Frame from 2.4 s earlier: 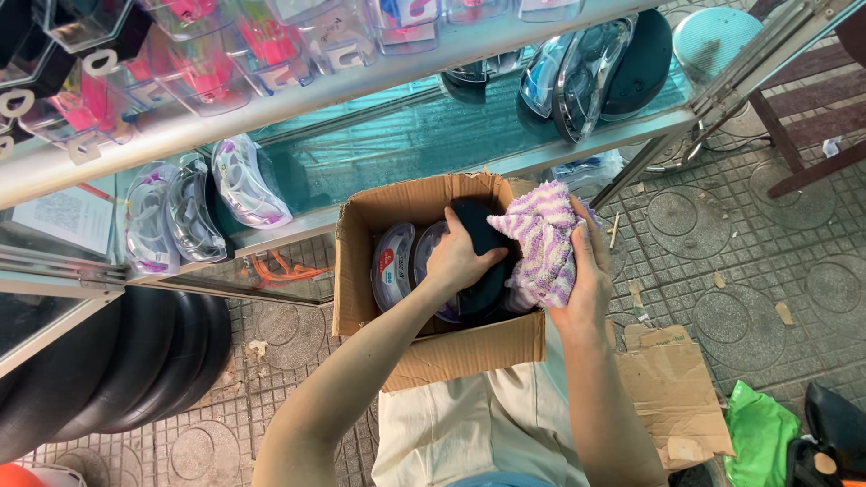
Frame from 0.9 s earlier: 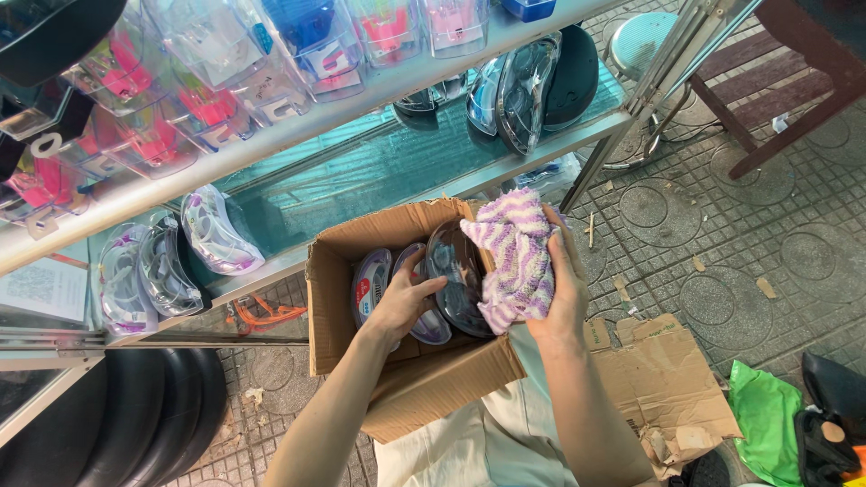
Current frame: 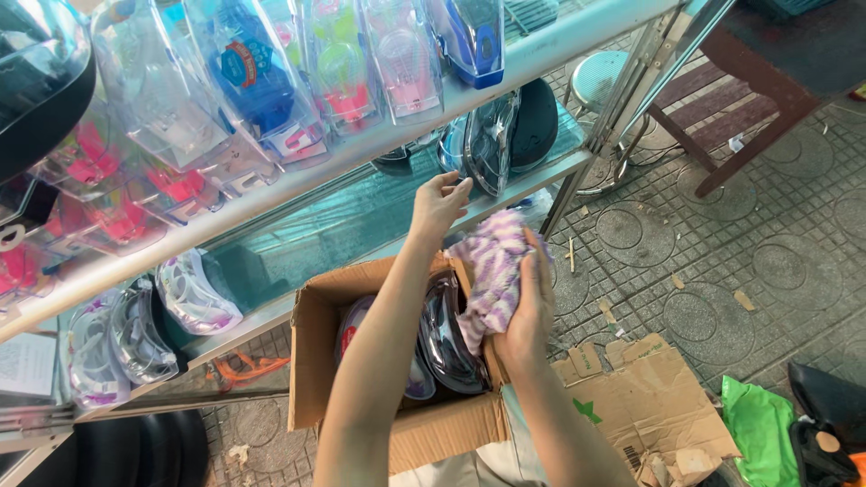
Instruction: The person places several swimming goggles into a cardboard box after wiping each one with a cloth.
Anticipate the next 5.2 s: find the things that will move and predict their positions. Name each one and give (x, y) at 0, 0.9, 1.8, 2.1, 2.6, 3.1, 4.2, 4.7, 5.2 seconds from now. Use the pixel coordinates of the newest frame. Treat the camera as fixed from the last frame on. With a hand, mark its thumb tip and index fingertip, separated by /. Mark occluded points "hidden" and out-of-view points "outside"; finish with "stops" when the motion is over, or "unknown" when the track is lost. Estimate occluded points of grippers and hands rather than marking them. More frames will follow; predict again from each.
purple and white striped cloth: (491, 273) (506, 267) (397, 275) (435, 231) (442, 245) (410, 328) (368, 322) (474, 276) (457, 289)
clear case with dark goggles: (489, 142) (432, 190) (381, 296) (394, 307) (401, 309) (339, 281) (333, 282) (366, 340) (397, 332)
left hand: (470, 179)/(457, 172) (417, 208)/(425, 202) (357, 296)/(387, 275) (369, 317)/(383, 277) (381, 327)/(384, 285) (360, 335)/(329, 280) (340, 313)/(329, 280) (387, 345)/(340, 305) (425, 347)/(392, 299)
right hand: (535, 257)/(523, 230) (552, 260)/(539, 225) (384, 339)/(371, 302) (443, 225)/(424, 209) (447, 228)/(422, 213) (381, 355)/(405, 269) (345, 382)/(326, 355) (512, 243)/(486, 218) (486, 270)/(461, 251)

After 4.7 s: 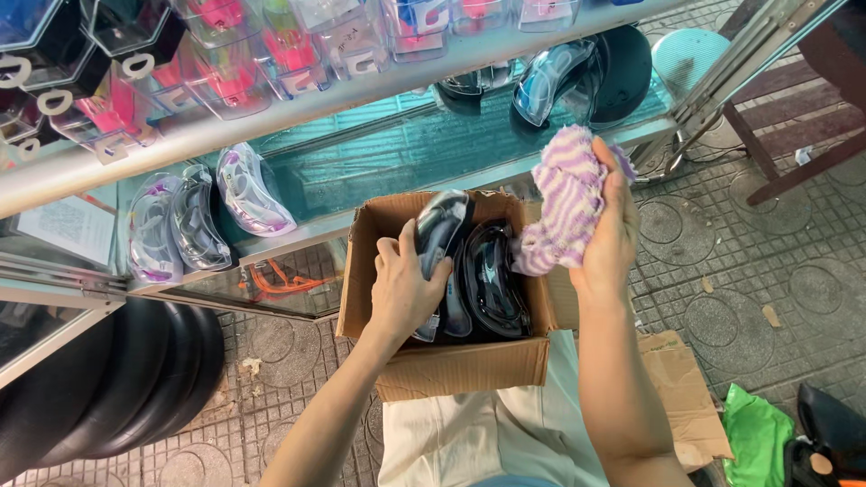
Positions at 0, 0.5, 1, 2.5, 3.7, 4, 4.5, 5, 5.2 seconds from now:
purple and white striped cloth: (566, 203) (537, 218) (532, 230) (533, 194) (544, 144) (457, 238) (448, 247) (471, 240) (460, 246)
clear case with dark goggles: (438, 250) (458, 256) (456, 289) stops
clear case with blue goggles: (544, 84) (544, 84) (544, 84) (498, 165) (482, 207) (427, 162) (428, 190) (399, 277) (403, 276)
left hand: (449, 264)/(410, 218) (480, 277)/(456, 225) (504, 163)/(482, 148) (504, 243)/(462, 167) (485, 285)/(459, 207) (397, 230)/(395, 191) (412, 259)/(403, 229) (376, 293)/(394, 287) (391, 300)/(399, 294)
right hand: (620, 173)/(593, 145) (574, 202)/(548, 181) (546, 224)/(524, 205) (565, 156)/(572, 120) (577, 118)/(554, 92) (426, 286)/(419, 248) (420, 298)/(405, 264) (485, 210)/(471, 185) (466, 221)/(448, 202)

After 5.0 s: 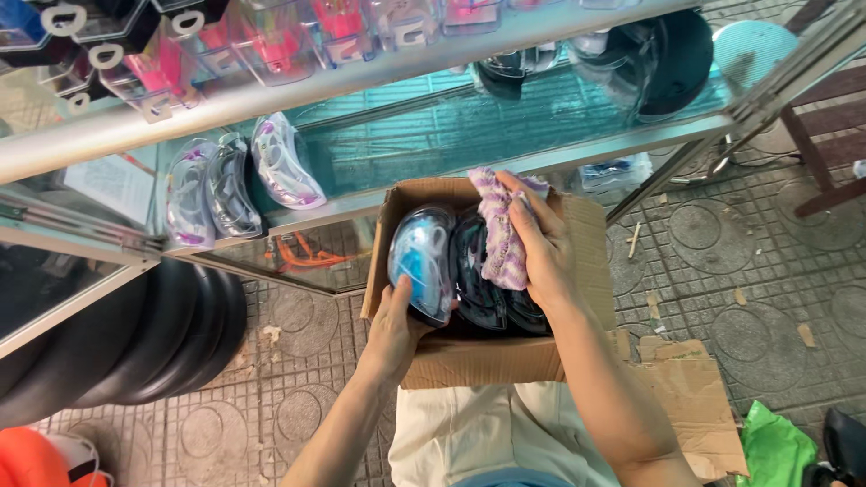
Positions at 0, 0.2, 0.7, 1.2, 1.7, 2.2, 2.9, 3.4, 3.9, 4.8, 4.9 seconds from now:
purple and white striped cloth: (501, 230) (489, 236) (498, 232) (646, 157) (663, 136) (628, 196) (514, 163) (525, 177) (490, 238) (475, 264) (475, 290)
clear case with blue goggles: (422, 264) (425, 264) (411, 246) (418, 237) stops
dark goggle case with clear lid: (675, 62) (675, 62) (675, 62) (675, 62) (662, 56) (614, 95) (492, 191) (490, 229) (462, 211) (444, 236) (442, 245)
left hand: (401, 278)/(418, 273) (414, 285)/(421, 281) (455, 301)/(435, 252) (646, 91)/(636, 66) (660, 75)/(616, 69) (580, 110)/(595, 124) (456, 190)/(491, 180) (485, 248)/(480, 200) (453, 235)/(447, 195) (405, 248)/(436, 234) (404, 254)/(435, 242)
right hand: (517, 200)/(504, 174) (497, 211)/(479, 190) (506, 213)/(489, 193) (729, 113)/(716, 94) (704, 99)/(704, 79) (644, 181)/(632, 144) (496, 209)/(485, 177) (540, 152)/(520, 132) (506, 214)/(501, 177) (481, 259)/(480, 216) (476, 275)/(474, 232)

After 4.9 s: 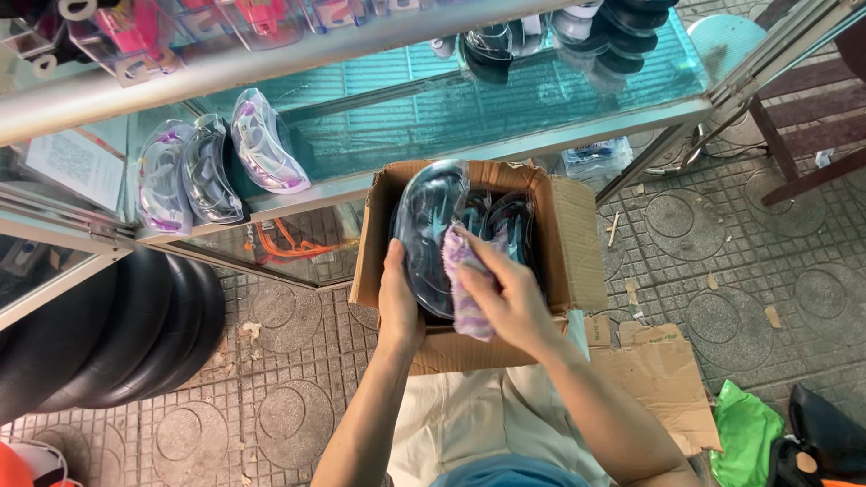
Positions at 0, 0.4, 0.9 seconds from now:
purple and white striped cloth: (467, 281) (529, 256) (533, 263)
dark goggle case with clear lid: (433, 237) (451, 240) (461, 238)
left hand: (393, 247)/(425, 236) (427, 260)/(407, 225) (428, 268)/(413, 233)
right hand: (469, 266)/(466, 223) (556, 229)/(544, 212) (541, 246)/(534, 226)

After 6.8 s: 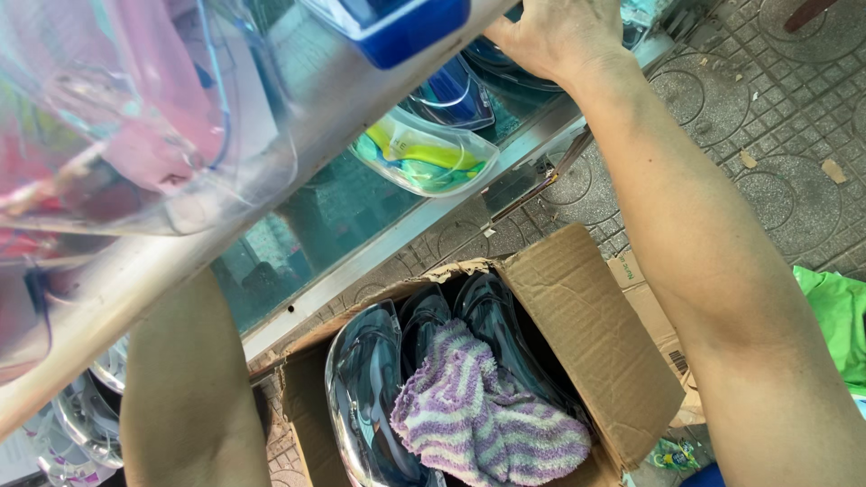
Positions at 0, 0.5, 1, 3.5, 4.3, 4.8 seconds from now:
clear case with black goggles: hidden (504, 96) (469, 146) (474, 118) hidden hidden
clear case with grey-black goggles: hidden (291, 219) (274, 268) stops
left hand: (277, 119)/(279, 121) (258, 160)/(248, 161) (282, 202)/(251, 187) (405, 106)/(331, 65) (413, 113)/(336, 79) unknown

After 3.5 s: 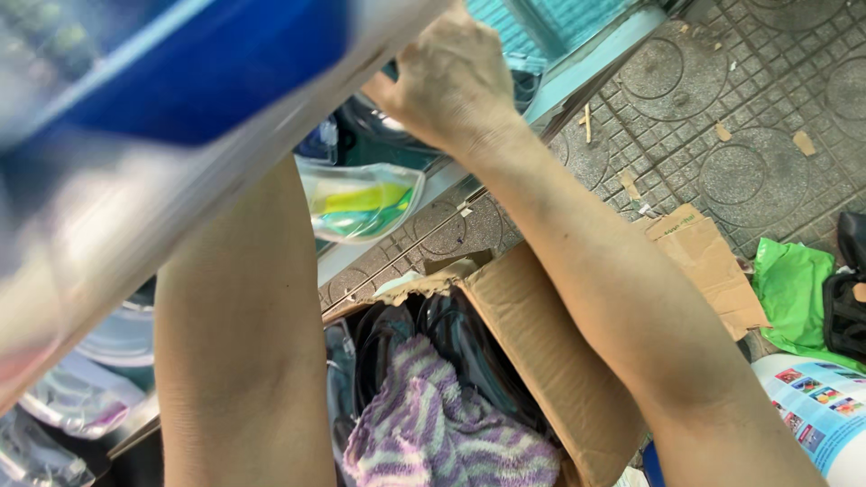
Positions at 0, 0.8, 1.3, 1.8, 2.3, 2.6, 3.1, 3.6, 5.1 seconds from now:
purple and white striped cloth: (433, 426) (433, 426) (433, 426) (433, 426) (433, 426) (433, 426) (433, 426) (420, 411) outside
white-rimmed goggle case with red label: hidden hidden hidden (203, 284) (203, 284) (203, 284) (192, 300) (128, 407) (358, 400)
white-rimmed black goggle case with red label: hidden hidden hidden (340, 113) (363, 87) (369, 107) (292, 252) stops
clear case with black goggles: (426, 115) hidden hidden (417, 173) stops
left hand: (347, 96)/(251, 44) (358, 103)/(260, 61) unknown

